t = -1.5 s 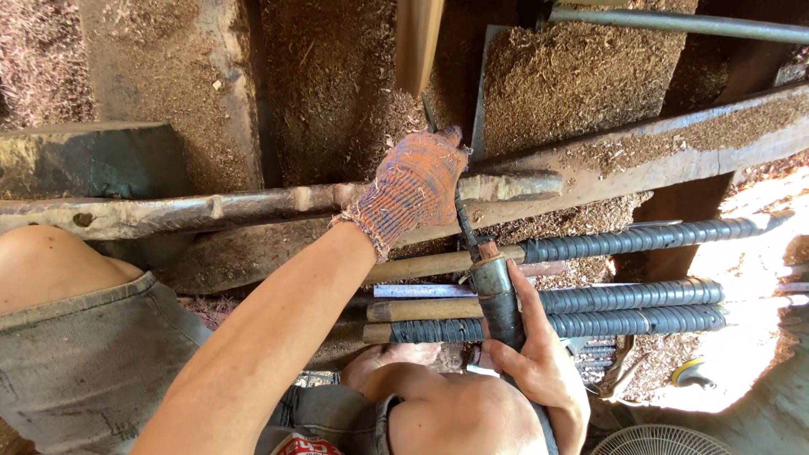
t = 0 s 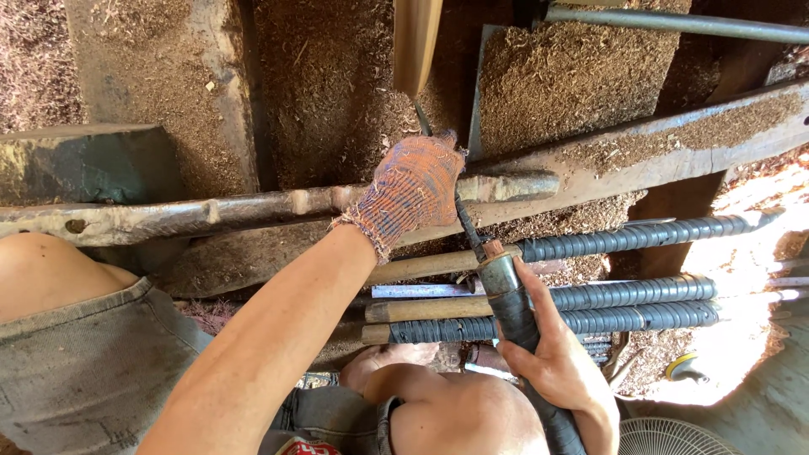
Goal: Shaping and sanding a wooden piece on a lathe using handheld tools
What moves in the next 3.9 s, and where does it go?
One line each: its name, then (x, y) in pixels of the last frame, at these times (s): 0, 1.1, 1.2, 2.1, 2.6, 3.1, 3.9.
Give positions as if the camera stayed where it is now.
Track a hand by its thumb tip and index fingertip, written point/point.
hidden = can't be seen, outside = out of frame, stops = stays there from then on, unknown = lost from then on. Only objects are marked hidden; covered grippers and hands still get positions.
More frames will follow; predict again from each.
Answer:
long metal tool rest bar with holes: (273, 206) (273, 206) (273, 206) (273, 206) (273, 206) (469, 164) (449, 114)
turning gouge with black wrapped handle: (512, 307) (497, 314) (498, 314) (507, 308) (516, 306) outside (592, 235)
left hand: (439, 209)/(435, 184) (437, 210)/(439, 181) (437, 207)/(438, 178) (439, 209)/(434, 181) (445, 195)/(445, 176) (552, 216)/(584, 194) (429, 216)/(433, 178)
right hand: (508, 352)/(513, 263) (486, 356)/(502, 266) (487, 355)/(503, 266) (502, 351)/(510, 265) (522, 354)/(527, 263) outside (650, 275)/(690, 291)

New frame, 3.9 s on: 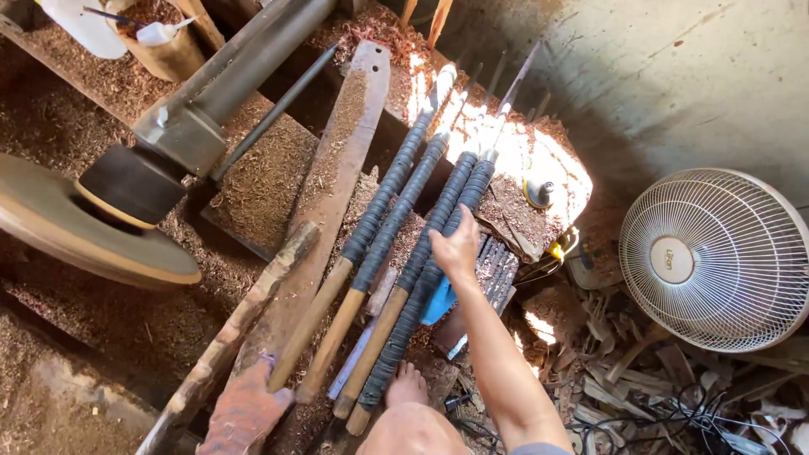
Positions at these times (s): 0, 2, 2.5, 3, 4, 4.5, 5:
long metal tool rest bar with holes: (234, 331) outside outside outside stops
turning chisel with black wrapped handle and metal collar: (389, 181) (612, 144) (458, 334) (356, 397) (345, 398) (344, 392) (336, 392)
left hand: (288, 392)/(272, 366) (273, 401)/(258, 386) (201, 418)/(197, 423) (237, 373)/(239, 336) (246, 364)/(238, 356) stops
right hand: (431, 233)/(462, 206) (637, 164)/(635, 167) (491, 354)/(458, 297) (395, 414)/(352, 355) (384, 413)/(340, 356) (388, 405)/(340, 352) (384, 404)/(332, 354)

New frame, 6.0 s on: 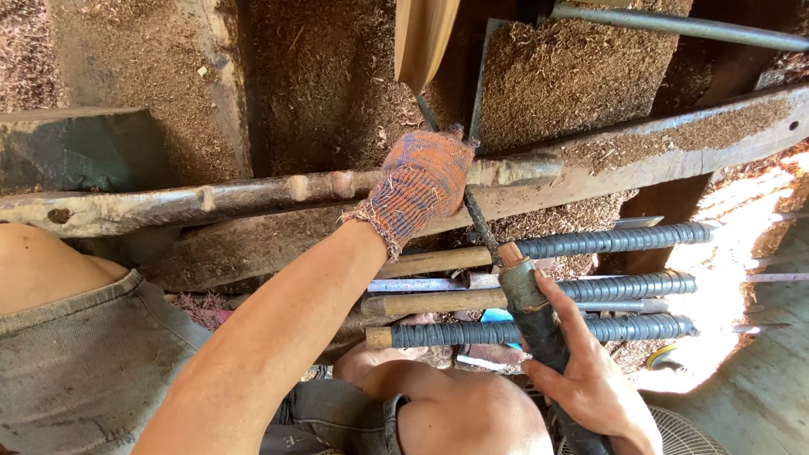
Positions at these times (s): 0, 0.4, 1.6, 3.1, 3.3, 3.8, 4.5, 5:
turning chisel with black wrapped handle and metal collar: (538, 324) (532, 325) (533, 323) (521, 327) stops
right hand: (535, 371)/(537, 279) (525, 373)/(534, 280) (526, 371)/(535, 275) (508, 367)/(524, 284) (510, 368)/(525, 283) (518, 368)/(527, 279) (521, 369)/(531, 276) (510, 369)/(525, 277)

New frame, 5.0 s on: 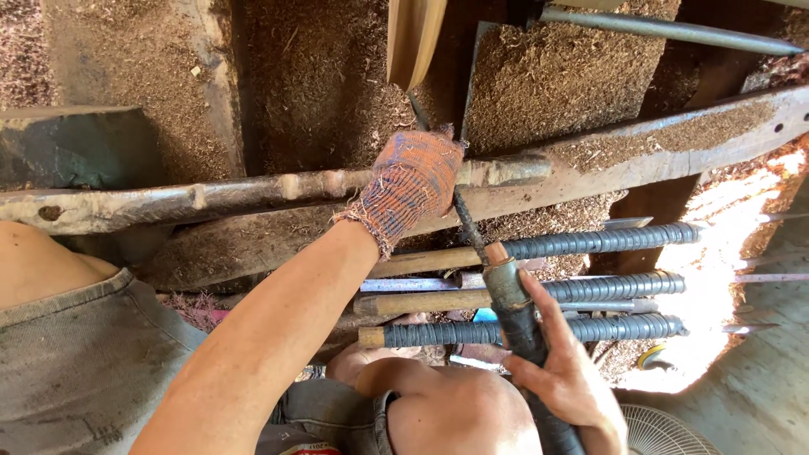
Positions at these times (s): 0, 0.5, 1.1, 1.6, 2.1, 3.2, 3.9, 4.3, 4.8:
turning chisel with black wrapped handle and metal collar: (520, 324) (510, 328) (513, 326) (517, 324) (521, 325) (500, 331) (503, 333) (506, 331) (509, 330)
right hand: (507, 368)/(521, 276) (498, 368)/(514, 280) (503, 367)/(516, 281) (509, 366)/(519, 276) (511, 367)/(522, 276) (484, 368)/(507, 285) (493, 372)/(506, 285) (495, 371)/(508, 283) (500, 371)/(510, 284)

